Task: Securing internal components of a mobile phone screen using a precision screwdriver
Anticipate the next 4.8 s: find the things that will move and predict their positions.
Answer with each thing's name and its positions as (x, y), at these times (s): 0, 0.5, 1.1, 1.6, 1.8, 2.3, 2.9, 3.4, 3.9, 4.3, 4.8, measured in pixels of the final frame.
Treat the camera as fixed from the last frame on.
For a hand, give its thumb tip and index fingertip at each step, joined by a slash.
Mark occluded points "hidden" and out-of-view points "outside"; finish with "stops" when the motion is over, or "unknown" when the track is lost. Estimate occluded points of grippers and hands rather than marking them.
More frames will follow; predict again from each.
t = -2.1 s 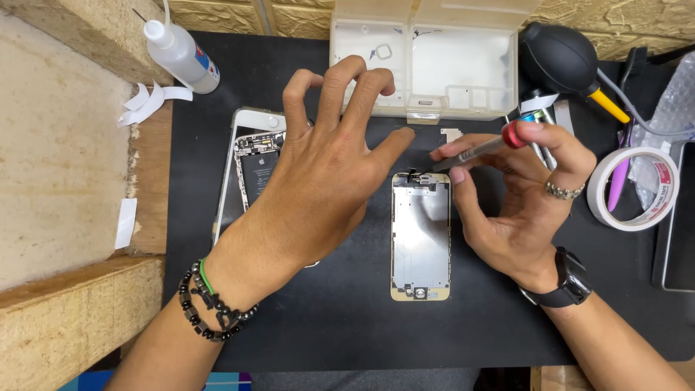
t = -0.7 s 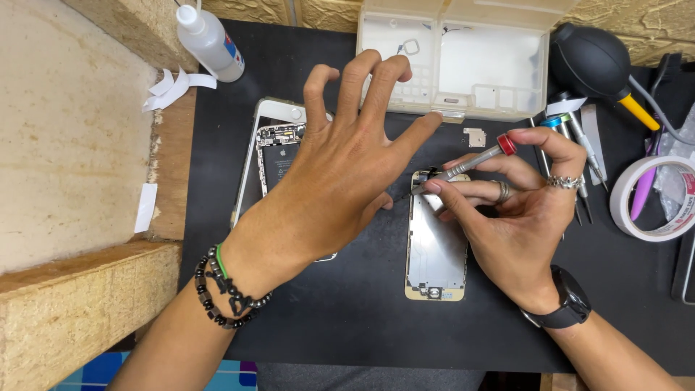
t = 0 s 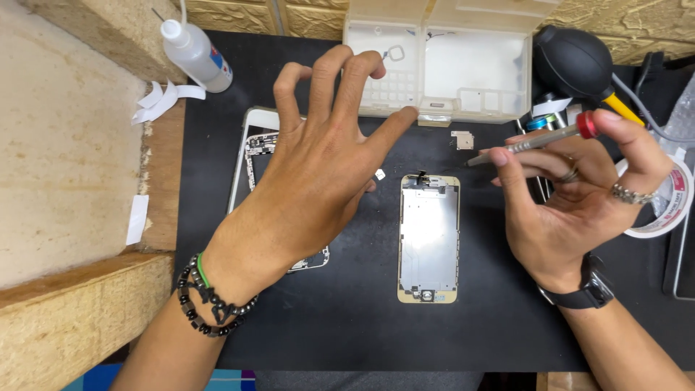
red-capped precision screwdriver: (523, 146) (511, 156) (508, 156) (507, 161) (504, 161) (496, 164) (502, 157) (505, 154) (513, 148) (508, 148) (501, 162)
left hand: (350, 171)/(408, 106) (329, 162)/(403, 153) (326, 163)/(400, 147) (327, 160)/(405, 142) stops
right hand: (501, 143)/(599, 123) (488, 154)/(556, 139) (486, 157)/(559, 137) (470, 167)/(553, 155) (467, 167)/(547, 156) (459, 177)/(545, 153) (484, 167)/(552, 141) (471, 164)/(537, 138) (484, 158)/(560, 127) (480, 158)/(535, 131) (483, 171)/(547, 151)

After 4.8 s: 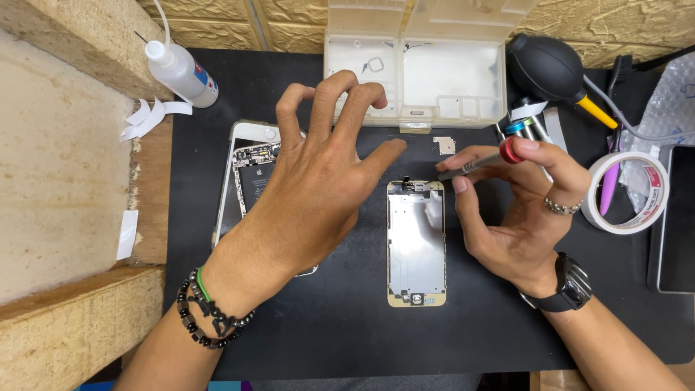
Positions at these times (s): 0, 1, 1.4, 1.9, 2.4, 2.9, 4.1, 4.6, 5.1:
red-capped precision screwdriver: (478, 164) (485, 155) (480, 156) (479, 157) (485, 156) (462, 172) (429, 182) (433, 182) (485, 163)
left hand: (314, 165)/(386, 149) (313, 166)/(387, 149) (312, 168)/(385, 149) (313, 163)/(385, 149) (311, 165)/(386, 150) (307, 166)/(394, 139) (346, 203)/(400, 140) (361, 215)/(403, 141) (352, 210)/(400, 133)
right hand: (462, 173)/(518, 152) (460, 163)/(532, 134) (458, 165)/(504, 140) (460, 166)/(513, 140) (464, 165)/(520, 140) (445, 184)/(527, 139) (411, 202)/(475, 156) (414, 199)/(478, 159) (460, 170)/(551, 138)

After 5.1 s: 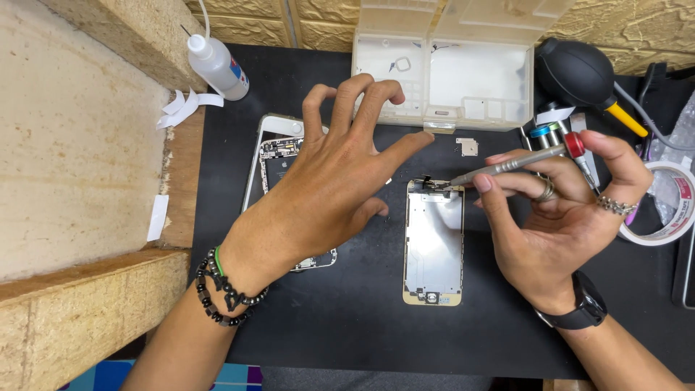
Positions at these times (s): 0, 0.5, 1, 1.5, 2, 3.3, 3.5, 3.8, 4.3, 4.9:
red-capped precision screwdriver: (510, 165) (515, 163) (531, 154) (553, 139) (471, 183) (458, 191) (457, 193) (455, 195) (461, 190) (489, 186)
small silver metal bracket: (440, 188) (440, 188) (440, 188) (440, 188) (434, 186) (433, 186) (433, 187) (433, 186) (434, 184) (452, 176)
left hand: (373, 207)/(426, 132) (371, 211)/(424, 140) (365, 206)/(417, 133) (376, 160)/(413, 125) (346, 159)/(399, 137) (381, 166)/(401, 145) (382, 168)/(397, 147) (383, 166)/(397, 149) (376, 164)/(393, 150) (377, 157)/(391, 143)
right hand: (483, 171)/(581, 142) (487, 169)/(579, 144) (505, 156)/(610, 136) (548, 159)/(560, 111) (446, 196)/(442, 175) (449, 194)/(439, 173) (451, 194)/(441, 174) (451, 197)/(439, 176) (452, 191)/(442, 172) (466, 190)/(455, 168)

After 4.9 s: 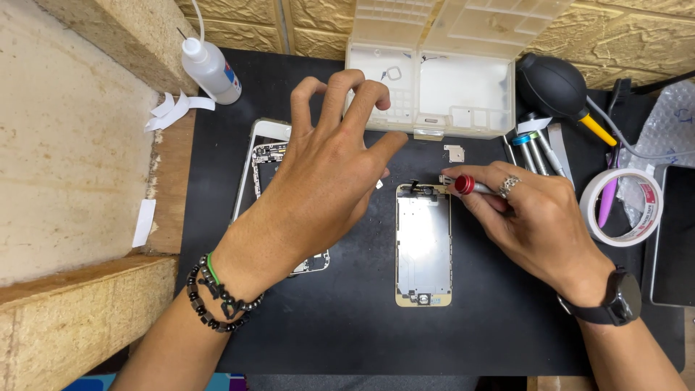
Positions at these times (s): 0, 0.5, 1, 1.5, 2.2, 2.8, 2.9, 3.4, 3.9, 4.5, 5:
red-capped precision screwdriver: (480, 189) (387, 271) (421, 247) (453, 195) (475, 180) (502, 179) (500, 180) (499, 179) (545, 158) (526, 228) (497, 271)
small silver metal bracket: (445, 179) (367, 253) stops
small black flex cable assembly: (427, 190) (427, 190) (427, 190) (427, 190) (435, 189) (441, 194) (438, 193) (440, 185) (502, 147) (467, 188) (470, 203)
left hand: (374, 160)/(389, 147) (345, 155)/(377, 141) (353, 168)/(378, 139) (365, 151)/(383, 146) (375, 153)/(390, 138) (406, 168)/(420, 149) (419, 175)/(430, 159) (426, 168)/(435, 170) (436, 172)/(453, 165) (456, 179)/(475, 181) (457, 211)/(466, 189)
right hand: (459, 193)/(448, 172) (395, 258)/(371, 243) (412, 255)/(399, 225) (440, 198)/(436, 184) (442, 192)/(441, 177) (454, 192)/(478, 208) (451, 191)/(477, 211) (452, 186)/(449, 178) (500, 163)/(512, 162) (486, 189)/(494, 178) (496, 215)/(484, 207)

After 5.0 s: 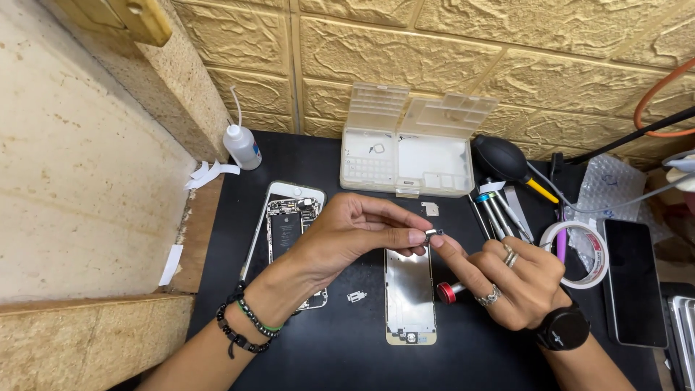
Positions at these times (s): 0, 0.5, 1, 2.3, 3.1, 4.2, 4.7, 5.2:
red-capped precision screwdriver: (456, 289) (454, 295) (451, 294) (474, 261) (469, 255) (445, 273) (444, 276) (465, 253)
left hand: (420, 240)/(428, 225) (423, 242)/(430, 233) (426, 245)/(426, 233) (420, 229)/(424, 220) (421, 231)/(422, 220) (420, 236)/(423, 224) (420, 235)/(425, 227) (430, 228)/(440, 208)
right hand: (453, 246)/(441, 237) (446, 246)/(438, 242) (444, 246)/(434, 242) (427, 234)/(446, 227) (427, 233)/(442, 220) (437, 235)/(431, 229) (439, 237)/(430, 232) (435, 229)/(438, 218)

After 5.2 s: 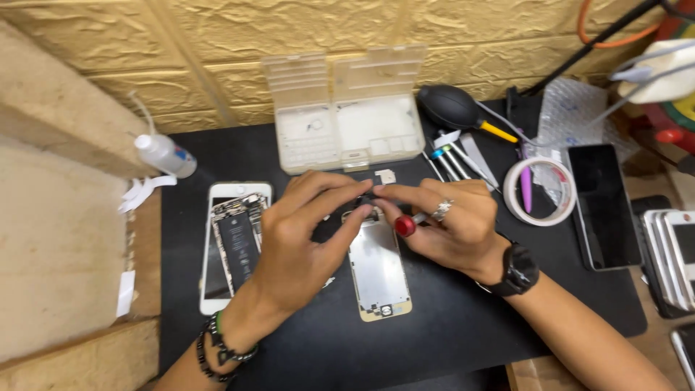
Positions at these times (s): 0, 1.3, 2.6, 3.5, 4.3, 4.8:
red-capped precision screwdriver: (414, 222) (427, 185) (427, 192) (417, 186) (409, 185) (405, 188)
small black flex cable assembly: (368, 199) (360, 201) (355, 202) (368, 206) (369, 210) (364, 213)
left hand: (369, 204)/(372, 181) (353, 200)/(359, 193) (354, 199)/(357, 197) (358, 208)/(357, 186) (337, 226)/(350, 191) (342, 218)/(350, 213)
right hand: (380, 202)/(379, 191) (375, 199)/(376, 190) (377, 196)/(417, 228) (378, 200)/(381, 202) (380, 205)/(379, 206) (377, 205)/(386, 214)

